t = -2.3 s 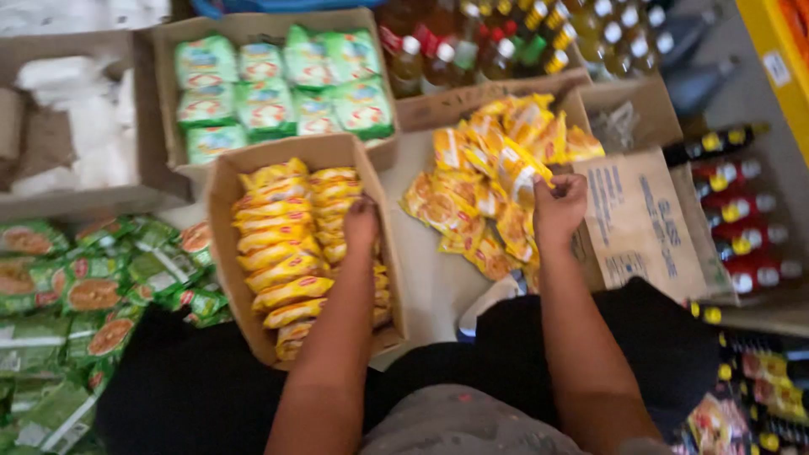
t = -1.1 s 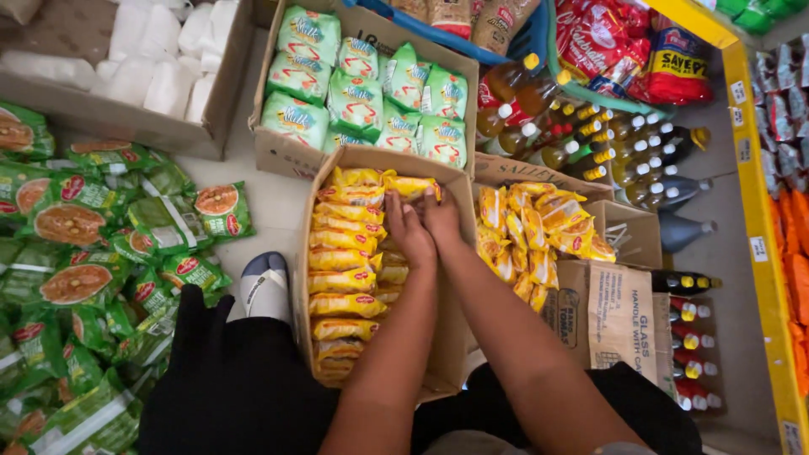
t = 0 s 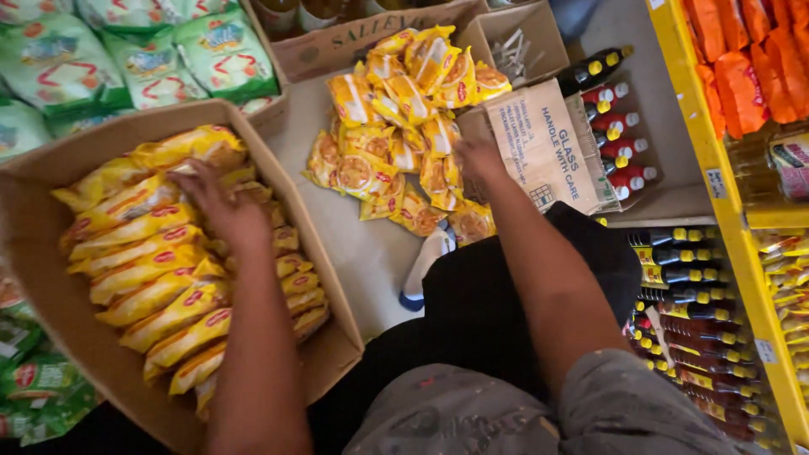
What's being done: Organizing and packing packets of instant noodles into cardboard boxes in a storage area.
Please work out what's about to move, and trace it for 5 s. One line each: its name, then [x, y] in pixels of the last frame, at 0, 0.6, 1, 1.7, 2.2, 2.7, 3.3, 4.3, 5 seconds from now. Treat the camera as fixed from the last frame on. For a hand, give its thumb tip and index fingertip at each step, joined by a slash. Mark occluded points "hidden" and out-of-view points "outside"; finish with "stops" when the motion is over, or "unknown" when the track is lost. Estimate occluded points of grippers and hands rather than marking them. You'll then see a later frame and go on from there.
open cardboard box of yellow noodle packets: [177, 272] [193, 263] [192, 308] [146, 374] [146, 374] [146, 374] [154, 359] [160, 341] [157, 348]
yellow noodle packet: [473, 224] [472, 220] [424, 200] [175, 299] [134, 245] [136, 266] [191, 243] [198, 229] [176, 235]
yellow noodle packet: hidden hidden hidden hidden hidden hidden [473, 268] [465, 255] [449, 175]
left hand: [234, 199]/[188, 159] [239, 194]/[193, 156] [237, 209]/[192, 181] [181, 223]/[201, 197] [188, 223]/[200, 216] [206, 211]/[221, 210] [192, 235]/[176, 234] [190, 226]/[182, 224] [185, 220]/[173, 217]
right hand: [454, 144]/[453, 149] [471, 213]/[478, 213] [479, 149]/[473, 154] [131, 278]/[119, 239] [180, 226]/[161, 203] [178, 253]/[165, 231] [457, 214]/[457, 212] [455, 250]/[460, 244] [478, 168]/[467, 184]

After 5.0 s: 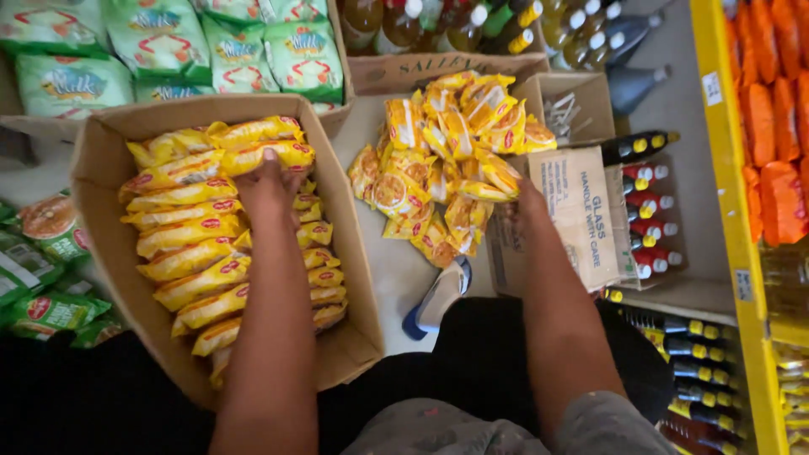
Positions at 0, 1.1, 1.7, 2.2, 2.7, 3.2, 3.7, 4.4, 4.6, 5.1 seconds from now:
open cardboard box of yellow noodle packets: [227, 246] [312, 227] [315, 226] [292, 233] [278, 255] [263, 198] [273, 222] [243, 237] [262, 245] [262, 245]
yellow noodle packet: [268, 157] [304, 149] [286, 150] [267, 150] stops
yellow noodle packet: [493, 177] [491, 137] [330, 160] [337, 168] [316, 169] [293, 115] [263, 149] [256, 165] stops
yellow noodle packet: hidden hidden hidden [396, 215] [396, 215] [396, 215] [396, 215] [396, 215] [396, 215] [381, 240]
left hand: [271, 151]/[259, 148] [299, 152]/[306, 160] [328, 165]/[305, 129] [329, 184]/[321, 145] [308, 186]/[308, 163] [292, 143]/[287, 111] [298, 183]/[271, 162] [287, 191]/[283, 185] [285, 184]/[282, 182] [287, 183]/[283, 180]
right hand: [521, 176]/[507, 189] [512, 163]/[511, 137] [428, 227]/[433, 218] [406, 259]/[406, 256] [371, 284]/[368, 281] [360, 280]/[352, 276] [350, 253]/[323, 264] [335, 271]/[313, 280] [354, 258]/[351, 264] [373, 247]/[388, 224]

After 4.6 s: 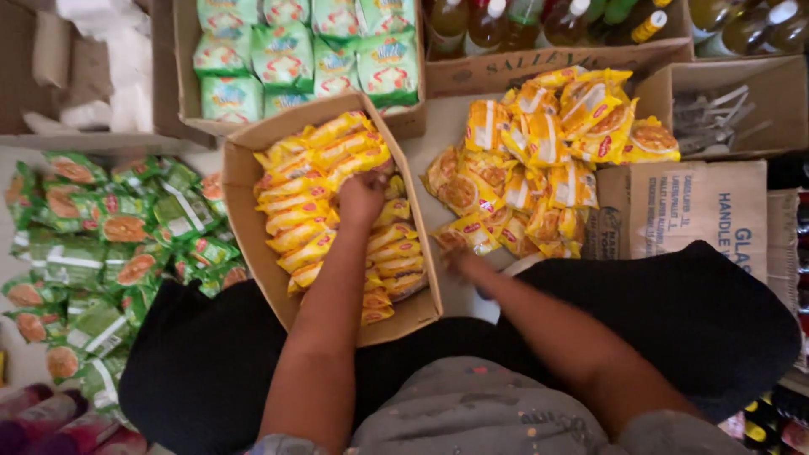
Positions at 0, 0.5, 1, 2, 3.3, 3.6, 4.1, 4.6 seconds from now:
yellow noodle packet: [470, 235] [463, 238] [479, 159] [378, 200] [384, 152] [391, 156] [390, 169] [390, 181]
yellow noodle packet: [460, 188] [460, 188] [460, 188] [460, 188] [480, 217] [485, 154] [387, 202] [387, 206]
left hand: [382, 179]/[381, 177] [383, 177]/[381, 175] [387, 176]/[386, 181] [384, 190]/[376, 170] [379, 177]/[375, 134] [402, 180]/[380, 132] [386, 229]/[374, 182] [381, 215]/[374, 202]
right hand: [449, 256]/[447, 261] [471, 247]/[490, 225] [497, 169]/[512, 146] [394, 195]/[394, 168] [484, 221]/[498, 213] [499, 169]/[503, 168] [402, 216]/[402, 184] [406, 225]/[404, 218]

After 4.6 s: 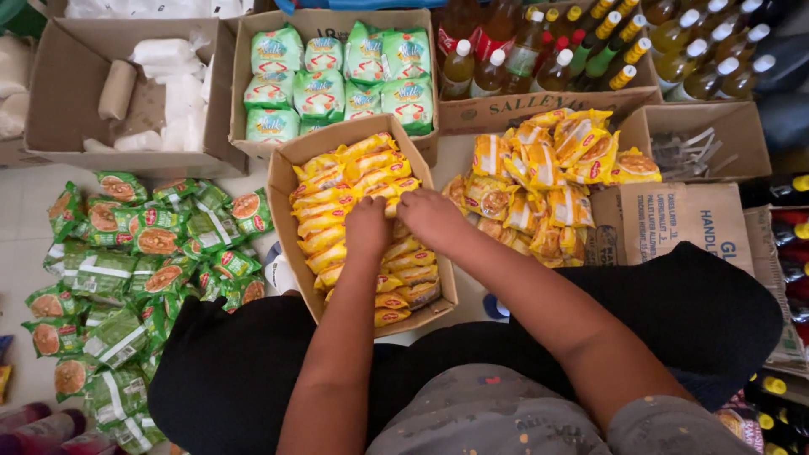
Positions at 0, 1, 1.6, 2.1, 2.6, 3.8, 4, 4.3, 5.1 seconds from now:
yellow noodle packet: hidden hidden [535, 191] [423, 171] [403, 221] [409, 226] stops
yellow noodle packet: hidden hidden hidden hidden hidden hidden hidden [557, 246] [483, 168]
left hand: [389, 217]/[383, 206] [392, 220]/[381, 179] [388, 213]/[378, 174] [383, 175]/[378, 155] [384, 233]/[384, 211] [413, 247]/[380, 193] [410, 246]/[380, 194] [409, 241]/[377, 189] [403, 211]/[389, 196]
right hand: [411, 220]/[409, 215] [449, 188]/[447, 182] [523, 179]/[535, 167] [466, 159]/[478, 152] [418, 209]/[412, 184] [474, 198]/[478, 185] [519, 233]/[524, 226] [538, 247]/[546, 245] [501, 192]/[484, 166]

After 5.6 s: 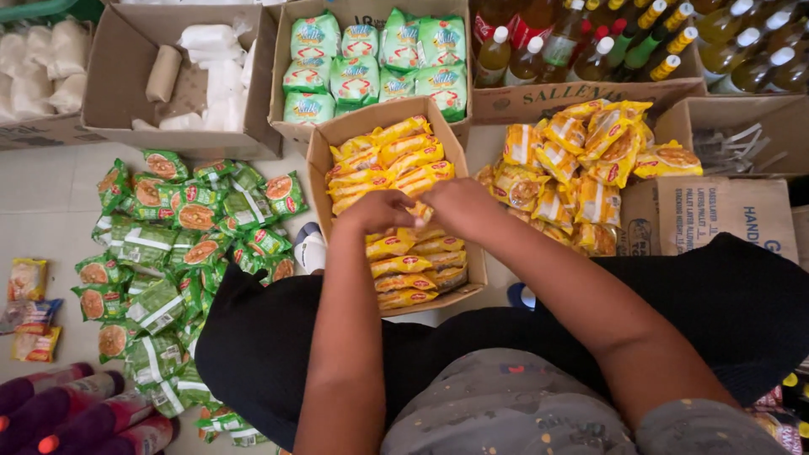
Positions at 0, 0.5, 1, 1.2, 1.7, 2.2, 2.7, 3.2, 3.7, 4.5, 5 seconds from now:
yellow noodle packet: hidden hidden hidden hidden [588, 214] [585, 208] [582, 203] [587, 207] [593, 173] [425, 209] [417, 230]
left hand: [417, 222]/[411, 211] [410, 229]/[409, 219] [423, 232]/[416, 178] [428, 232]/[421, 181] [420, 233]/[417, 178] [422, 228]/[418, 173] [429, 232]/[419, 172] [430, 236]/[418, 173] [429, 232]/[419, 171] [413, 222]/[408, 184] [411, 247]/[413, 226]
right hand: [436, 214]/[424, 201] [452, 224]/[450, 216] [441, 213]/[445, 207] [437, 195]/[437, 187] [547, 206]/[551, 205] [566, 218]/[585, 216] [556, 219]/[563, 217] [545, 244]/[558, 225] [572, 184]/[577, 187] [432, 198]/[426, 172] [422, 218]/[421, 213]

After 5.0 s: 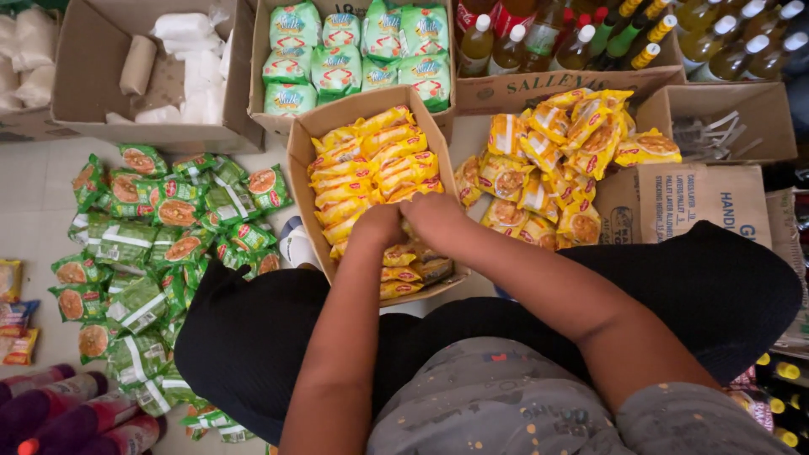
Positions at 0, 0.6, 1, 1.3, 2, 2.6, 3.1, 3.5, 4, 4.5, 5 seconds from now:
yellow noodle packet: [408, 227] [424, 224] [435, 222] [431, 217] [426, 222] hidden hidden hidden hidden hidden hidden
yellow noodle packet: hidden hidden hidden [618, 150] [527, 128] [428, 213] [421, 226] [417, 233] [409, 245] [411, 238] [406, 246]
left hand: [403, 244]/[405, 222] [410, 216]/[409, 180] [419, 238]/[405, 180] [415, 236]/[399, 176] [420, 234]/[394, 178] [425, 236]/[419, 195] [416, 263]/[412, 239] [413, 256]/[409, 248] [463, 272]/[465, 261] [469, 262]/[473, 249] [460, 256]/[461, 249]
right hand: [414, 215]/[412, 210] [425, 217]/[426, 210] [523, 141]/[528, 130] [609, 142]/[636, 142] [560, 111]/[571, 116] [425, 202]/[428, 183] [419, 239]/[418, 236] [436, 247]/[440, 245] [436, 243]/[438, 242] [436, 240]/[440, 240] [420, 233]/[412, 206]

